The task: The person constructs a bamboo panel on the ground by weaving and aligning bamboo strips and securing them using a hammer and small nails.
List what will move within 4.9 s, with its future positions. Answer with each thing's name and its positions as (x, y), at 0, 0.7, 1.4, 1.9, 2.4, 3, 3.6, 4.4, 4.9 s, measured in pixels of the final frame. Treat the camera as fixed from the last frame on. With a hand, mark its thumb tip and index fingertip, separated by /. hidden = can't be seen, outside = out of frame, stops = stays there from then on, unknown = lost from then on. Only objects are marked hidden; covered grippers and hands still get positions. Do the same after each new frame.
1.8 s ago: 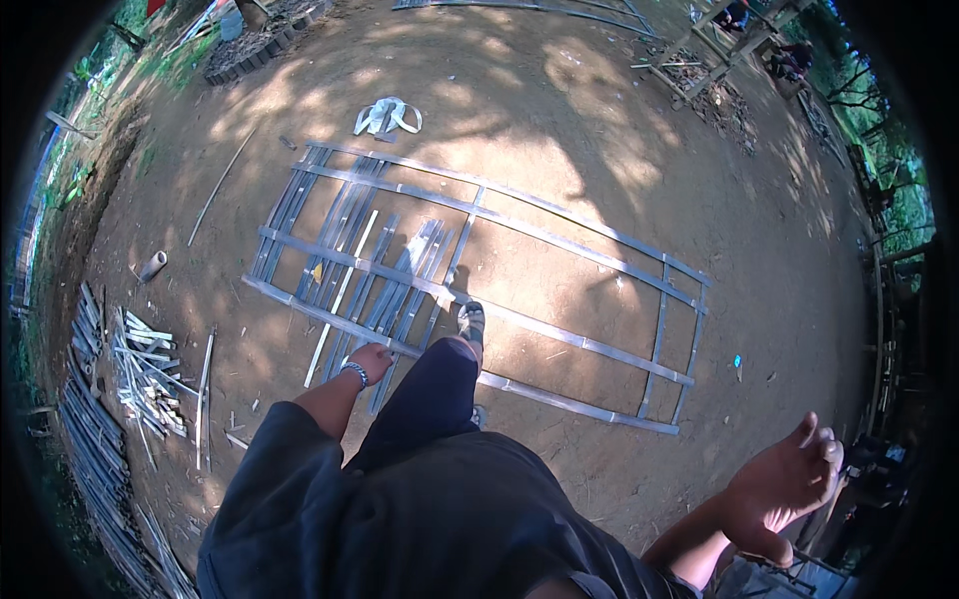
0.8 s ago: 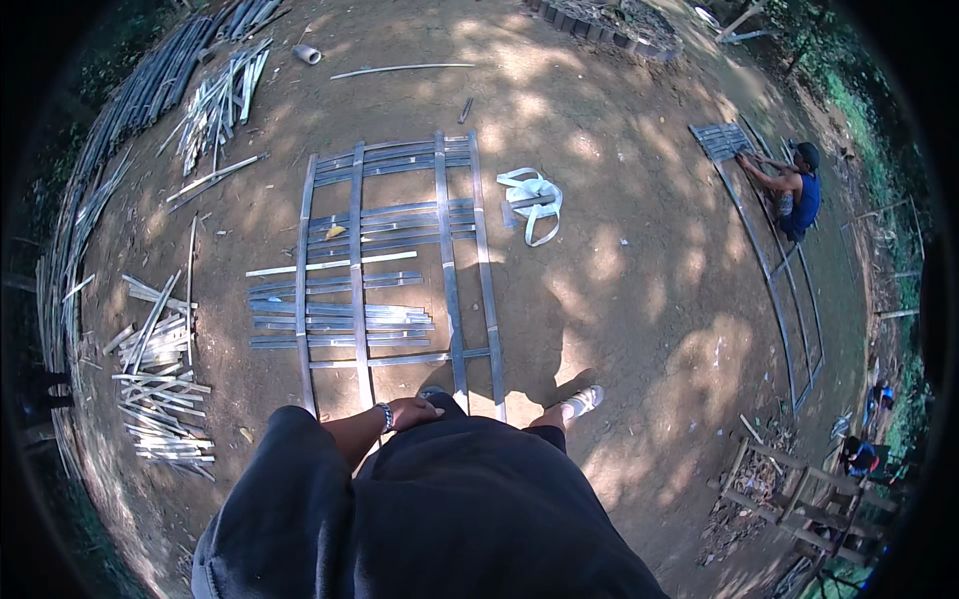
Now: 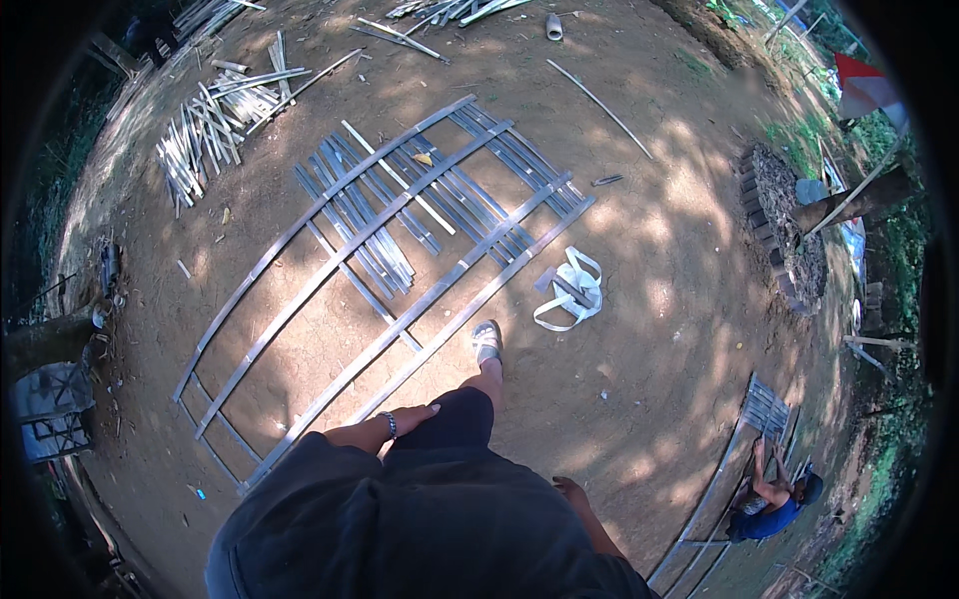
bamboo strip with a pale underside: (397, 177) (397, 177) (397, 177) (402, 198) (403, 200) (412, 210) (434, 225) stops
left hand: (436, 409)/(426, 414) (517, 380)/(482, 385) (518, 329)/(514, 329) (439, 229)/(424, 230) (433, 232)/(428, 234) (439, 235)/(432, 245) (449, 238)/(444, 243) (454, 253)/(456, 236) (455, 256)/(455, 245)
right hand: (548, 487)/(549, 481) (597, 389)/(590, 381) (587, 385)/(582, 389) (538, 314)/(536, 311) (533, 328)/(532, 325) (512, 303)/(510, 296) (525, 306)/(524, 300) (508, 288)/(506, 274) (508, 288)/(507, 276)

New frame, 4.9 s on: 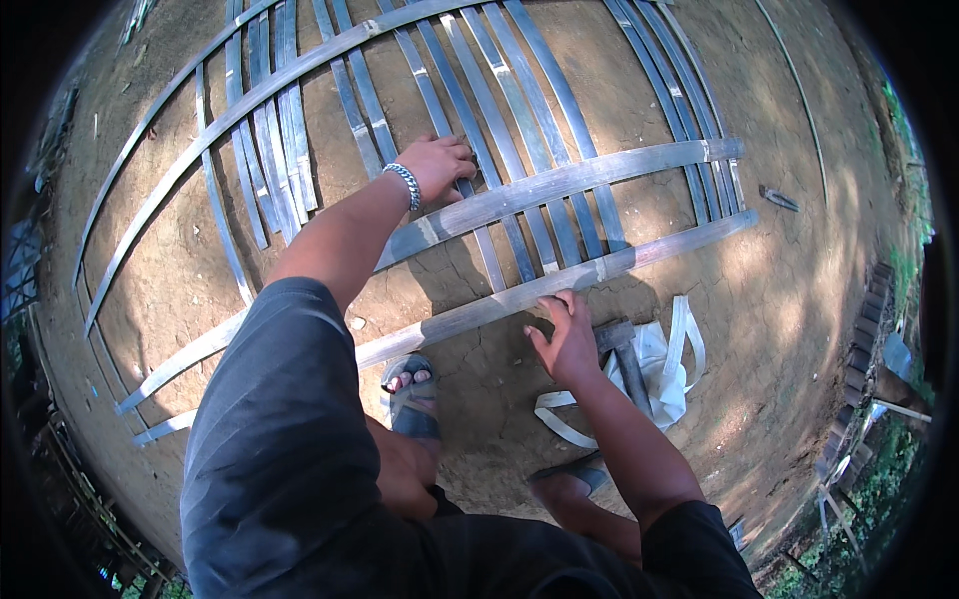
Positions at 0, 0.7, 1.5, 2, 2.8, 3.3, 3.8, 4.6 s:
bamboo strip with a pale underside: (441, 120) (444, 130) (447, 135) (448, 133) (447, 132) (448, 134) (449, 133) (451, 143)
right hand: (532, 330)/(543, 301) (539, 312)/(554, 283) (542, 238)/(567, 212) stops

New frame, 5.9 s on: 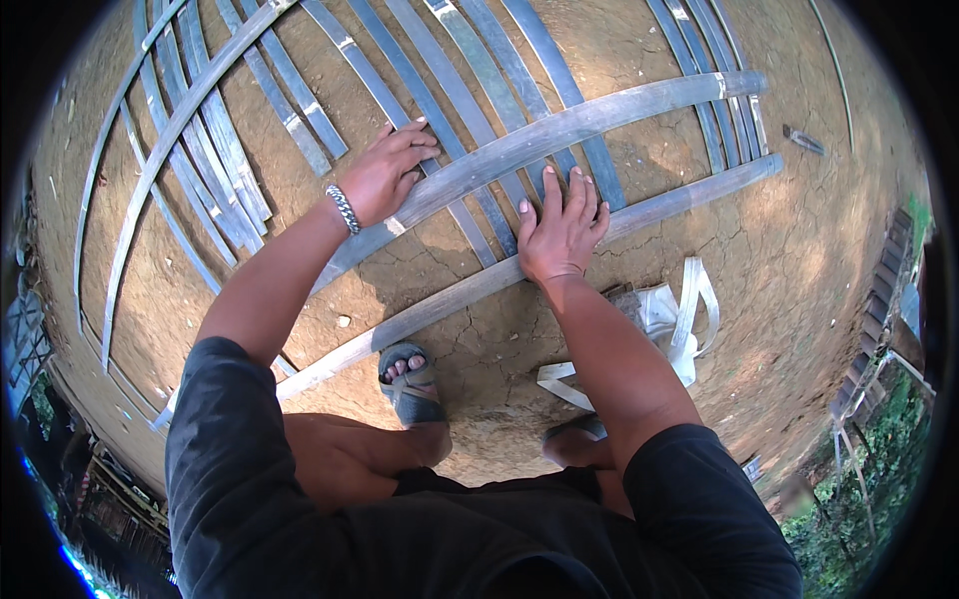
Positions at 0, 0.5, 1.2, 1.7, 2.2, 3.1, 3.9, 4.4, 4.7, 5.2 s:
hatchet with a wooden handle: (626, 305) (626, 305) (626, 305) (626, 305) (626, 305) (618, 313) (545, 378) (514, 458) (503, 458) (519, 444)
left hand: (409, 172)/(433, 154) (514, 150)/(520, 109) (502, 167)/(511, 130) (503, 153)/(509, 120) (502, 146)/(509, 114) (497, 126)/(502, 96) (625, 363)/(628, 357) (628, 345)/(624, 339) (626, 340)/(622, 333) (621, 334)/(619, 327)
right hand: (527, 204)/(550, 169) (525, 207)/(544, 172) (517, 219)/(530, 186) (520, 209)/(531, 179) (536, 202)/(556, 174) (625, 336)/(631, 325) (548, 424)/(566, 402) (502, 490)/(524, 485) (494, 488)/(517, 483) (505, 481)/(526, 472)

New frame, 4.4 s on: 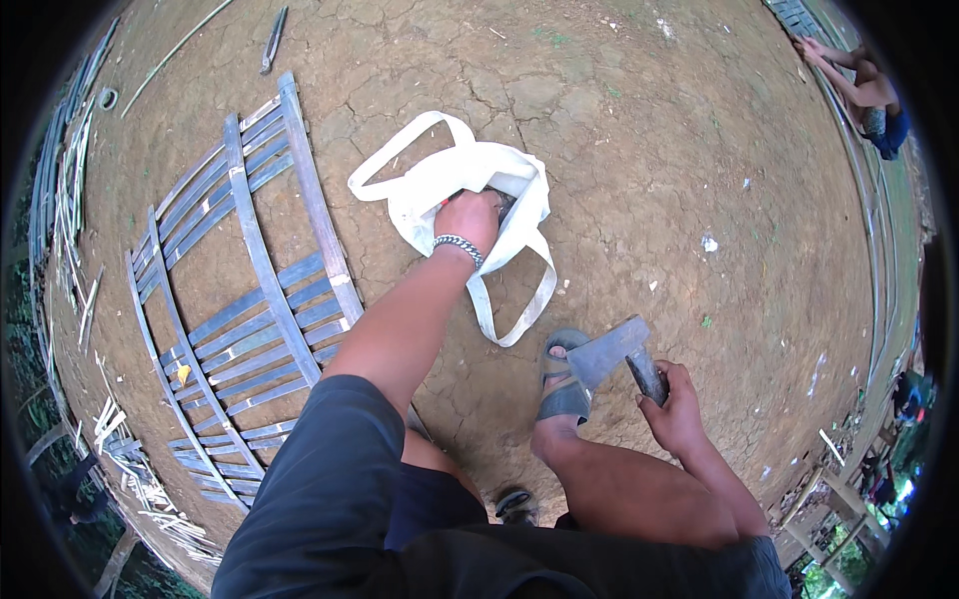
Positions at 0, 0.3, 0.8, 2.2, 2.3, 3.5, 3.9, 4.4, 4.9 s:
hatchet with a wooden handle: (629, 361) (627, 372) (618, 349) (505, 370) (496, 370) (429, 373) (422, 364) stops
small nail: hidden hidden hidden (358, 363) (361, 363) (388, 349) (386, 350) (389, 349) hidden
left hand: (491, 210)/(492, 211) (494, 207)/(492, 209) (491, 211)/(486, 212) (356, 365)/(354, 362) (360, 367)/(358, 364) (388, 354)/(384, 353) (388, 356)/(384, 355) (394, 355)/(387, 354) (388, 368)/(324, 346)
right hand: (644, 401)/(657, 368) (639, 408)/(652, 376) (632, 393)/(643, 359) (526, 403)/(510, 371) (520, 403)/(504, 371) (447, 396)/(441, 364) (446, 383)/(439, 352) stops

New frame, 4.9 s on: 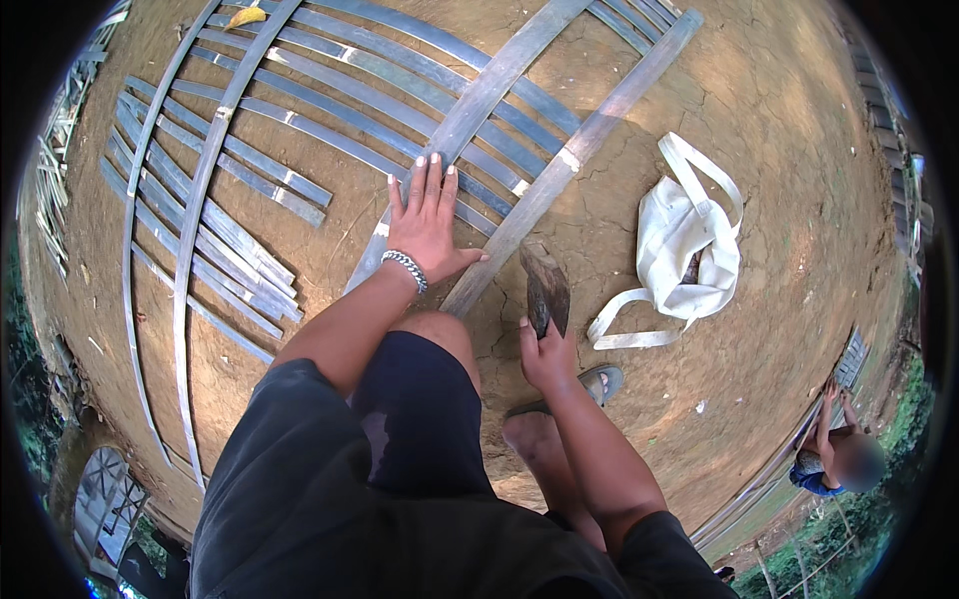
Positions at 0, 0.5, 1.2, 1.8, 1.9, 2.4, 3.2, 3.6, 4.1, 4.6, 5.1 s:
hatchet with a wooden handle: (544, 295) (531, 281) (519, 276) (525, 275) (540, 284) (636, 346) (628, 434) (612, 438) (625, 431) (615, 432) (616, 430)
right hand: (524, 323)/(540, 292) (520, 313)/(532, 289) (516, 312)/(530, 281) (523, 311)/(536, 279) (541, 315)/(552, 284) (626, 371)/(636, 344) (607, 451)/(613, 442) (595, 457)/(604, 445) (606, 447)/(613, 435) (596, 451)/(603, 440) (597, 451)/(605, 438)

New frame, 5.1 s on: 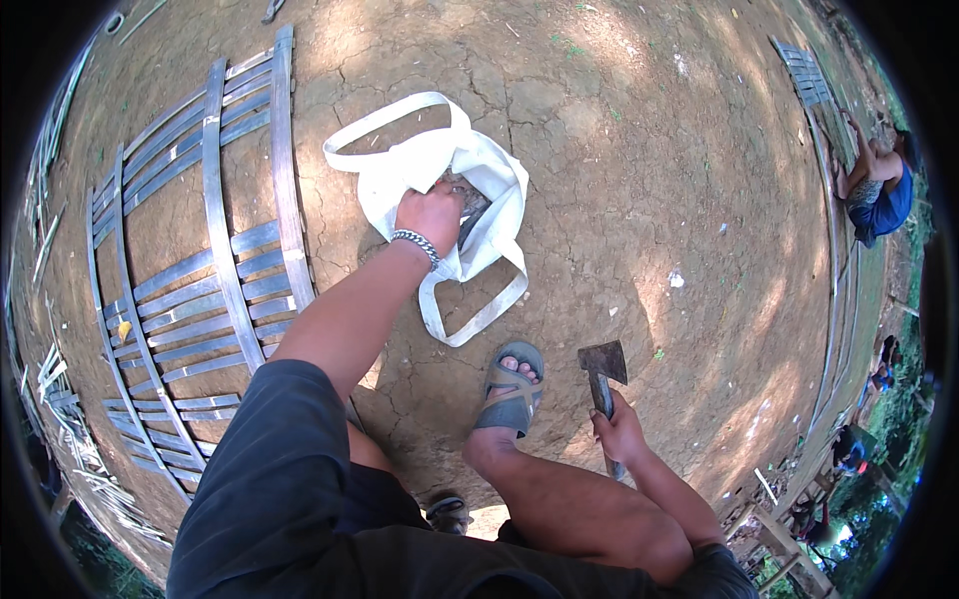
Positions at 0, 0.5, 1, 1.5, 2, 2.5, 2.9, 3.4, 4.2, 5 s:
hatchet with a wooden handle: (601, 377) (597, 374) (605, 373) (558, 327) (418, 365) (314, 377) (219, 394) (214, 383) (213, 369) (232, 295)
small nail: hidden hidden (440, 254) (256, 369) (257, 357) (259, 355) hidden hidden hidden hidden
left hand: (449, 213)/(447, 213) (448, 212)/(450, 209) (441, 261)/(444, 254) (255, 369)/(256, 371) (257, 357)/(257, 359) (261, 356)/(257, 358) (294, 337)/(289, 335) (281, 337)/(267, 335) (283, 343)/(272, 343) (265, 353)/(260, 356)
right hand: (592, 413)/(598, 393) (588, 412)/(594, 391) (593, 407)/(595, 388) (567, 371)/(561, 342) (430, 414)/(429, 378) (333, 392)/(310, 357) (241, 388)/(217, 379) (240, 381)/(218, 373) (235, 363)/(209, 353) (255, 320)/(239, 283)

